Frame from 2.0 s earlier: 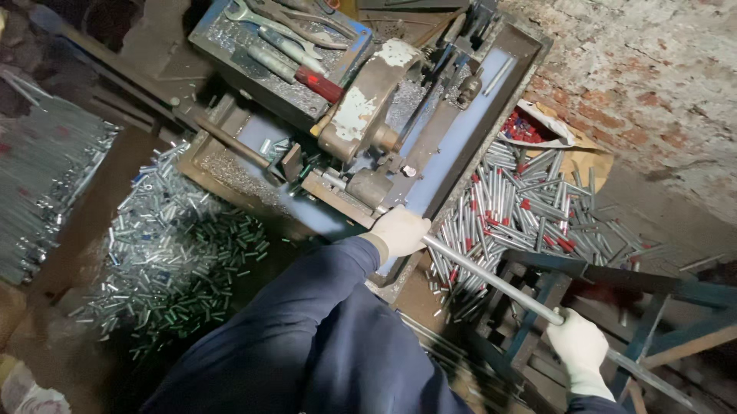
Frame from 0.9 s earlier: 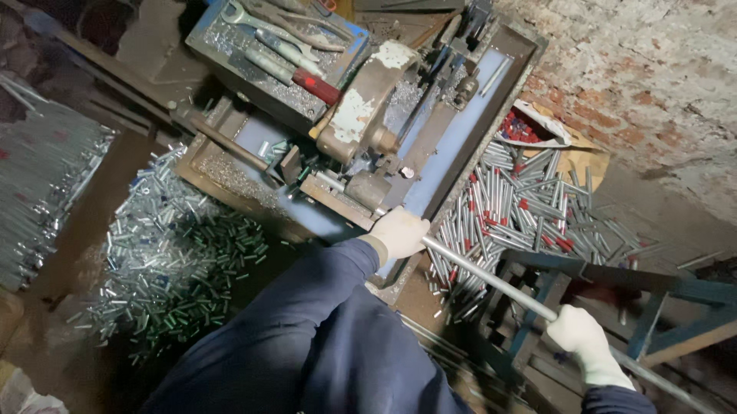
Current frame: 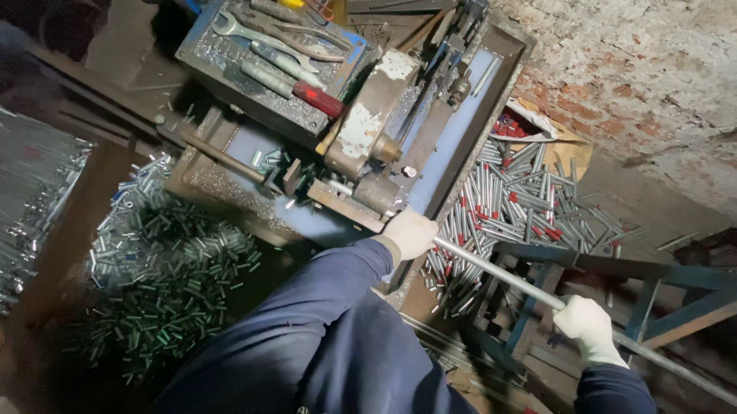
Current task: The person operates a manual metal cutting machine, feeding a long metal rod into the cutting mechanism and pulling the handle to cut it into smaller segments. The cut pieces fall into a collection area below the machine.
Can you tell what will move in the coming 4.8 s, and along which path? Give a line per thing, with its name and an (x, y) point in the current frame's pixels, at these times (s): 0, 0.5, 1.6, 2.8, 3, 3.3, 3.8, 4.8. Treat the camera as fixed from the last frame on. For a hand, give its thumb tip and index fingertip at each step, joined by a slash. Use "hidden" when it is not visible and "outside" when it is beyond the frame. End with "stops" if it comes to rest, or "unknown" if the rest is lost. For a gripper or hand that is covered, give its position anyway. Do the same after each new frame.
right hand: (558, 309)/(558, 310) (561, 311)/(566, 311) (533, 309)/(546, 312) (579, 330)/(581, 319) (570, 325)/(582, 327) (563, 316)/(561, 314) (563, 317)/(563, 317) (573, 318)/(572, 316)

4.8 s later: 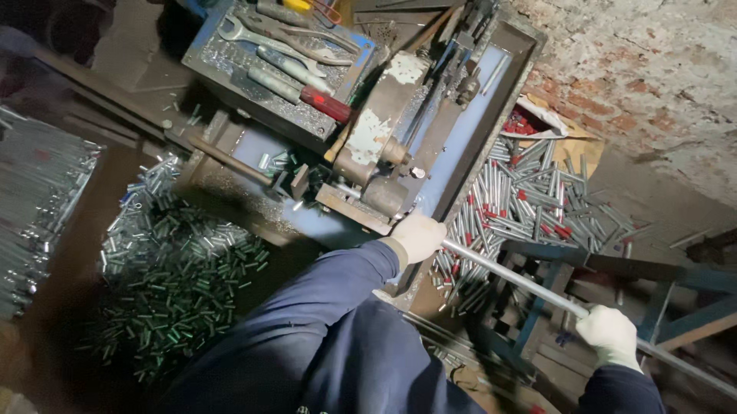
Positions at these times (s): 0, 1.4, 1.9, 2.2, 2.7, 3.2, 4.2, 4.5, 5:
right hand: (583, 321)/(582, 319) (541, 307)/(557, 311) (552, 299)/(558, 303) (552, 296)/(561, 297) (583, 318)/(588, 308) (559, 309)/(561, 312) (564, 308)/(569, 309) (565, 305)/(569, 310) (570, 301)/(570, 300)

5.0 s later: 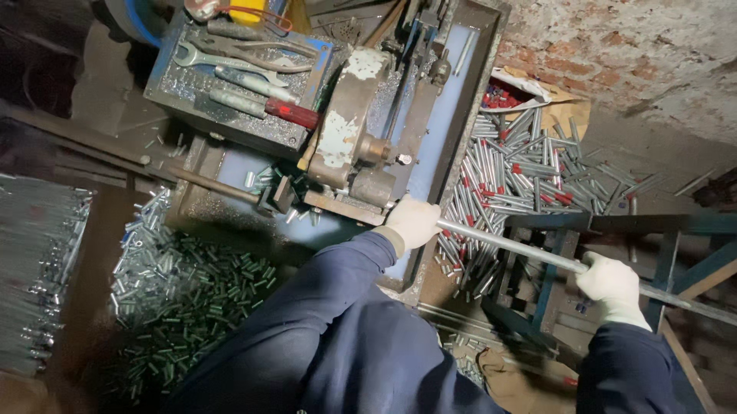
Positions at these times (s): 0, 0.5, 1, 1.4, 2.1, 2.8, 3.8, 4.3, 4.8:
long metal rod: (531, 252) (534, 267) (540, 264) (541, 252) (533, 265) (531, 265) (537, 263) (532, 257) (534, 256)
right hand: (581, 271)/(582, 270) (552, 280)/(570, 278) (556, 278)/(571, 281) (568, 271)/(576, 272) (598, 292)/(602, 287) (578, 278)/(582, 282) (587, 286)/(594, 287) (588, 284)/(584, 270) (547, 273)/(570, 270)

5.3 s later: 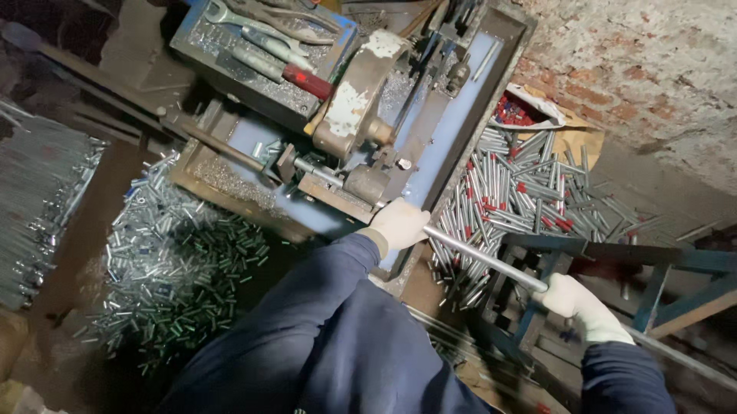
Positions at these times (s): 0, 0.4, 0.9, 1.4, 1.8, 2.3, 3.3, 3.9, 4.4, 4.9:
long metal rod: (517, 275) (528, 268) (524, 259) (519, 272) (518, 272) (519, 271) (519, 271) (519, 270) (527, 271) (520, 263)
left hand: (427, 234)/(419, 225) (432, 231)/(425, 222) (439, 222)/(426, 217) (428, 230)/(420, 224) (427, 230)/(418, 224) (427, 229)/(419, 223) (423, 226)/(419, 222) (421, 225)/(418, 220) (434, 230)/(426, 221) (430, 227)/(422, 223)
right hand: (532, 293)/(546, 298) (543, 286)/(558, 291) (543, 277)/(553, 281) (579, 311)/(589, 312) (559, 300)/(565, 300) (562, 299)/(562, 298) (551, 284)/(558, 296) (551, 278)/(555, 295) (556, 279)/(559, 285) (553, 299)/(557, 278)

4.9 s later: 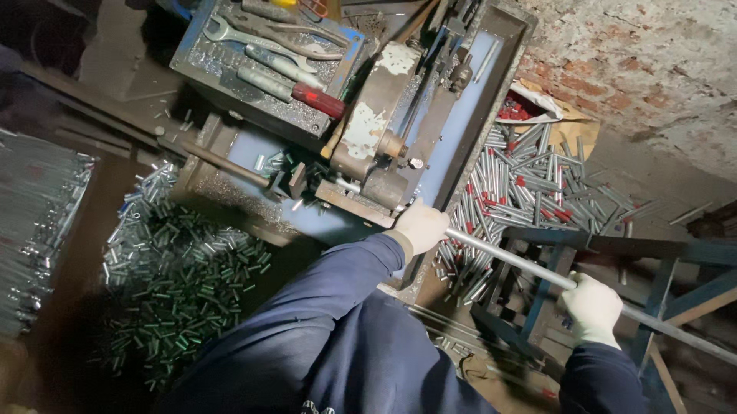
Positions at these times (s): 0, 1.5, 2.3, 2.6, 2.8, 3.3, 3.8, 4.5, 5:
right hand: (567, 301)/(569, 279) (556, 286)/(563, 287) (595, 315)/(595, 302) (584, 302)/(592, 307) (574, 296)/(584, 300) (579, 301)/(577, 301) (581, 297)/(582, 296) (559, 283)/(580, 285) (549, 292)/(563, 296)

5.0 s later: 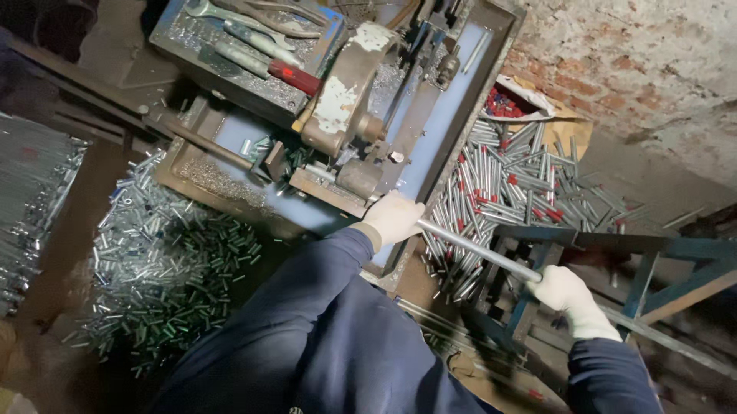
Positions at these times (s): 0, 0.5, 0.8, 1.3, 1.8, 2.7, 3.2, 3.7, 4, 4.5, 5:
long metal rod: (514, 268) (520, 261) (520, 254) (513, 263) (513, 265) (519, 264) (515, 259) (515, 253) (513, 265) (517, 264) (519, 255)
right hand: (528, 283)/(542, 288) (538, 275)/(545, 282) (545, 269)/(547, 277) (573, 298)/(577, 288) (556, 293)/(565, 296) (561, 294)/(567, 296) (562, 293)/(560, 287) (540, 276)/(557, 281) (530, 282)/(545, 279) (532, 281)/(547, 284) (543, 273)/(550, 278)

